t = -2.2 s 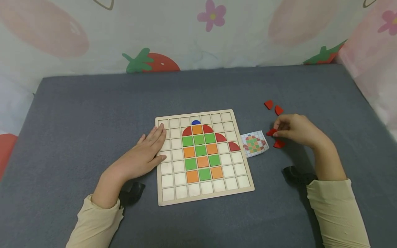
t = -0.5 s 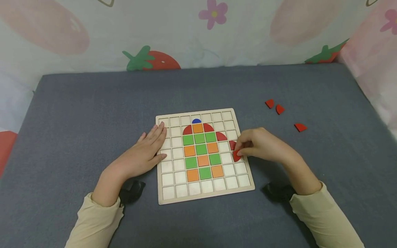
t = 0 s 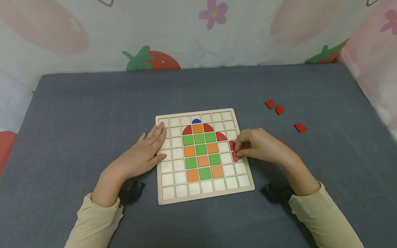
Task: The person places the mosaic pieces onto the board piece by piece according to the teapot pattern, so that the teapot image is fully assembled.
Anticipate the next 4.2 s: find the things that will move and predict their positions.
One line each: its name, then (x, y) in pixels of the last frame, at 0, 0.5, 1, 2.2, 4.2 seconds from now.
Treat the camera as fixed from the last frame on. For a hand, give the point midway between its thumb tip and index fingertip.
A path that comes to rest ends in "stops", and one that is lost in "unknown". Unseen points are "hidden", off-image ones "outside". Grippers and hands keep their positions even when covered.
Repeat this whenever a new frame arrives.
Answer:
red quarter-circle mosaic piece: (282, 141) hidden hidden (278, 142) (250, 144)
right hand: (232, 153) (234, 147) (237, 151) (270, 141) (247, 145)

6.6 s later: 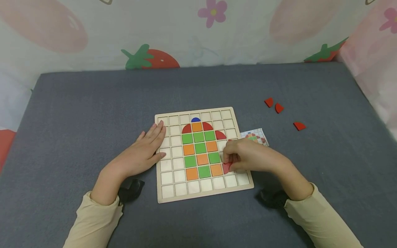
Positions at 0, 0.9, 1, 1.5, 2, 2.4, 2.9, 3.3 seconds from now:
red quarter-circle mosaic piece: (300, 126) (300, 126) (300, 126) (300, 126) (299, 125) (297, 127) (273, 116) hidden
right hand: (226, 163) (278, 121) (281, 121) (293, 125) (287, 126) (288, 127) (266, 117) unknown

